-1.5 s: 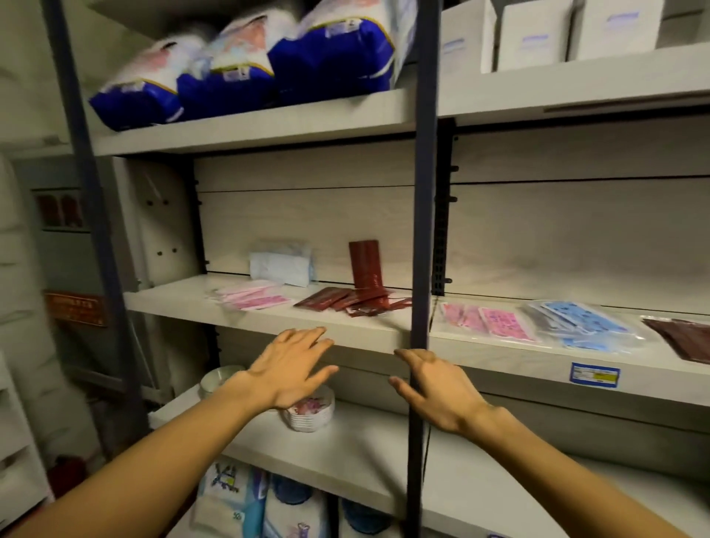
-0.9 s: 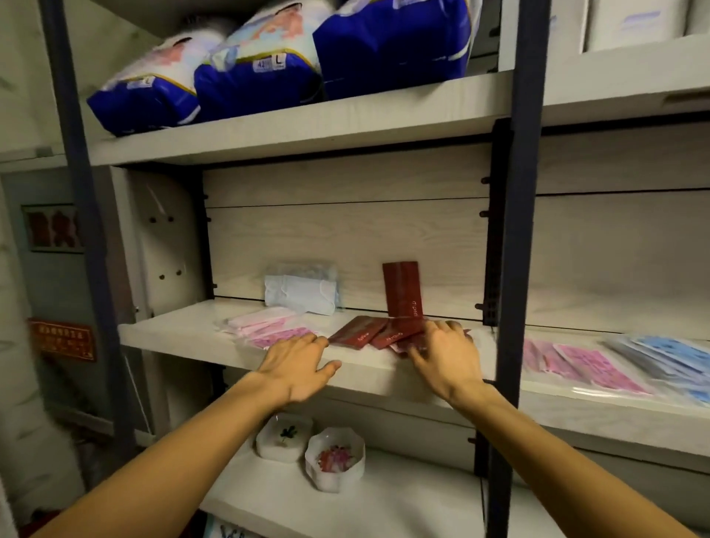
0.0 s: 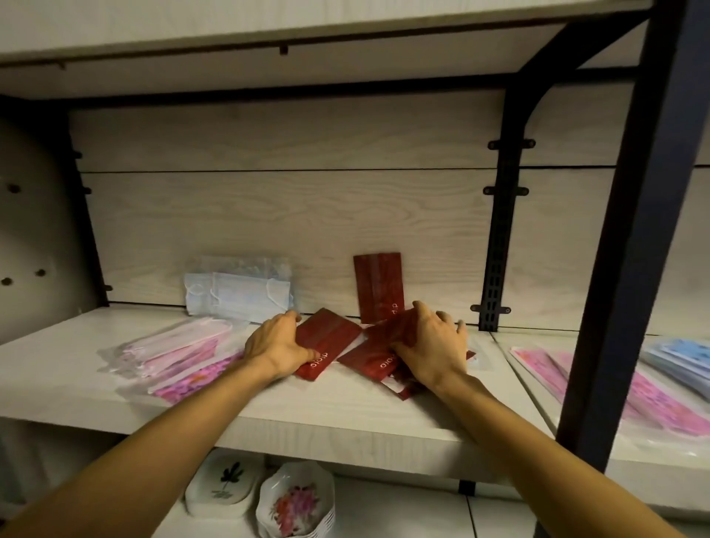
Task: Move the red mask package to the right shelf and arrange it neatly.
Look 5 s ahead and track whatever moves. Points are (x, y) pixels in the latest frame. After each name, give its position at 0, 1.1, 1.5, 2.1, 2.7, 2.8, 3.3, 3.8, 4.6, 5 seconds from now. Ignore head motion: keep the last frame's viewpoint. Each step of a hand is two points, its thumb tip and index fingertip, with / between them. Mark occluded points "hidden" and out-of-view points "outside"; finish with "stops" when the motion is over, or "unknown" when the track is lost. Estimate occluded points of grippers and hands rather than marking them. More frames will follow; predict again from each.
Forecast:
red mask package: (325, 341) (262, 334) (311, 327) outside outside outside outside outside stops
red mask package: (383, 346) (386, 340) (472, 368) outside outside outside outside outside outside outside
left hand: (321, 356)/(299, 317) (262, 344)/(264, 341) (319, 356)/(314, 345) outside outside outside outside outside outside/(648, 504) outside/(415, 477)
right hand: (394, 339)/(414, 308) (406, 328)/(407, 309) (503, 352)/(517, 324) outside outside outside outside outside outside outside/(574, 531)

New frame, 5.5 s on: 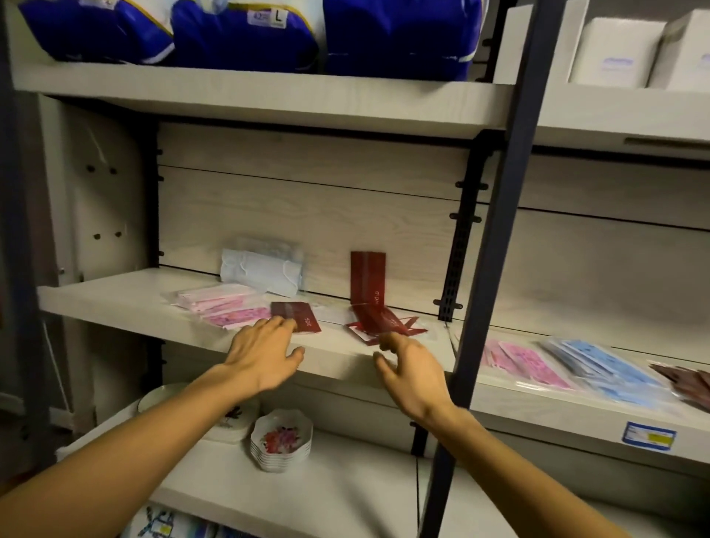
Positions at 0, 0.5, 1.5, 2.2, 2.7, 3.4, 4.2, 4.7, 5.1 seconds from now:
red mask package: (295, 316) (295, 316) (299, 311) (273, 287) (288, 285) (469, 412) outside outside outside
red mask package: (378, 319) (378, 319) (352, 309) (343, 290) (359, 286) (563, 410) outside outside outside
left hand: (304, 343)/(295, 324) (309, 313)/(288, 308) (309, 321)/(307, 292) (284, 285)/(285, 283) (299, 288)/(308, 286) (481, 402)/(489, 396) outside outside outside/(689, 368)
right hand: (375, 354)/(376, 340) (374, 302)/(399, 331) (354, 316)/(370, 318) (360, 293)/(362, 288) (372, 301)/(377, 297) (585, 445)/(578, 431) outside outside outside

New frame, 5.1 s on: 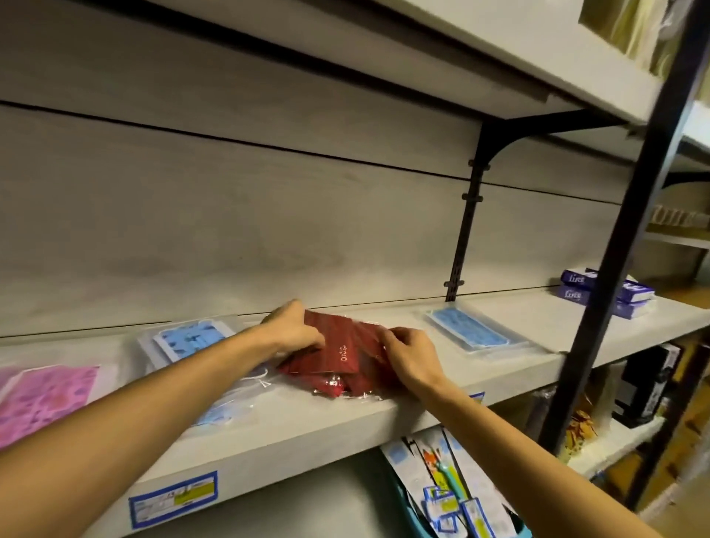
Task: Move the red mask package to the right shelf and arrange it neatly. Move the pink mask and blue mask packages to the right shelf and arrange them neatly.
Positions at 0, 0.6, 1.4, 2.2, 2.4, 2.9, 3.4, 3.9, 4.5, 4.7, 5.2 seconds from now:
red mask package: (325, 346) (341, 352) stops
left hand: (332, 346)/(310, 326) (342, 326)/(317, 302) outside unknown
right hand: (381, 325)/(375, 340) (373, 333)/(381, 318) outside unknown

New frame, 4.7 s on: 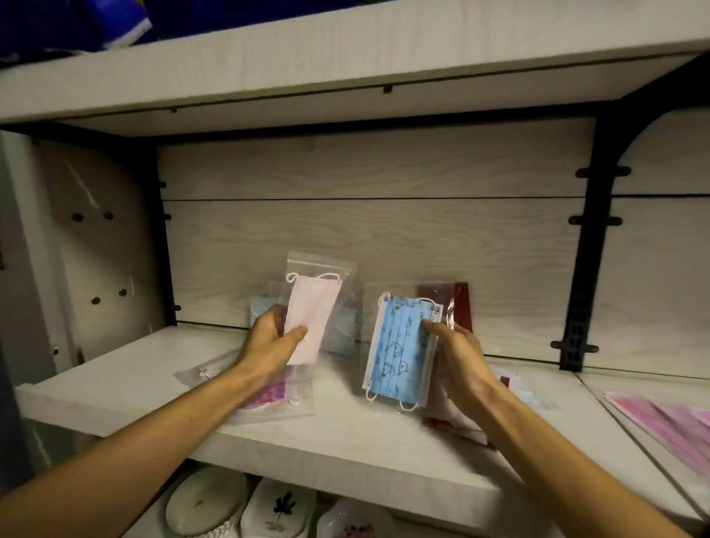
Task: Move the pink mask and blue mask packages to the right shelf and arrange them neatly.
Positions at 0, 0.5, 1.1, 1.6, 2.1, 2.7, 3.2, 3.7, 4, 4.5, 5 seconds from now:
pink patterned mask package: (311, 317) (368, 415) outside outside outside outside (686, 430) stops
blue mask package: (402, 349) (514, 479) hidden hidden hidden outside outside outside outside outside outside
left hand: (303, 328)/(302, 318) (307, 450)/(354, 383) outside outside outside outside (673, 440)/(686, 387) outside outside outside outside
right hand: (423, 326)/(414, 327) (560, 433)/(535, 432) unknown

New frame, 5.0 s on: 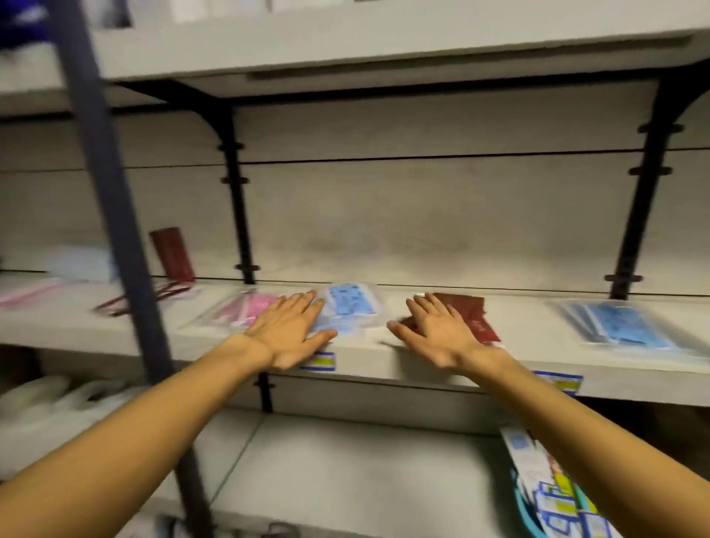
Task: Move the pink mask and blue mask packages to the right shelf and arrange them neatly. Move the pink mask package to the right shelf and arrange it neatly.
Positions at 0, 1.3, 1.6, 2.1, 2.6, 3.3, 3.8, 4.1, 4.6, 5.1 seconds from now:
bunch of pink mask packages: hidden (24, 287) (24, 287) (24, 287) (3, 280) (8, 274) outside outside outside outside
pink patterned mask package: hidden (29, 300) (29, 300) (29, 300) (29, 300) (29, 300) (15, 293) (35, 291) (38, 279) (56, 255)
red mask package, white back: (139, 296) (139, 296) (143, 297) (202, 308) stops
left hand: (333, 329)/(323, 294) outside outside (0, 297)/(11, 285) outside outside outside outside outside outside
right hand: (390, 321)/(407, 299) (80, 305)/(128, 295) (45, 298)/(90, 297) (8, 292)/(40, 303) (27, 282)/(31, 291) (30, 288)/(45, 292) outside/(42, 304) (22, 302)/(54, 289) (50, 287)/(57, 279) (65, 274)/(73, 264)

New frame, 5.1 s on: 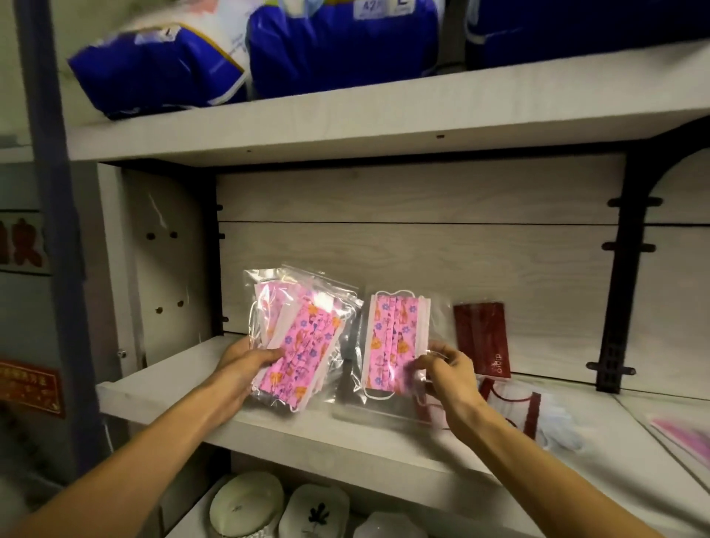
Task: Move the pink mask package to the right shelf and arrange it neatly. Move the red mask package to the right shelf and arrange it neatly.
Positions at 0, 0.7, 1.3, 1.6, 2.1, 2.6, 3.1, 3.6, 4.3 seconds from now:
bunch of pink mask packages: (297, 344) (309, 412) outside outside outside outside outside outside hidden
pink patterned mask package: (395, 343) (453, 411) outside hidden outside outside outside outside outside
left hand: (284, 357)/(284, 342) (291, 431)/(294, 410) outside outside outside outside/(696, 402) outside outside (501, 527)/(462, 458)
right hand: (418, 375)/(414, 358) (496, 461)/(484, 432) outside unknown

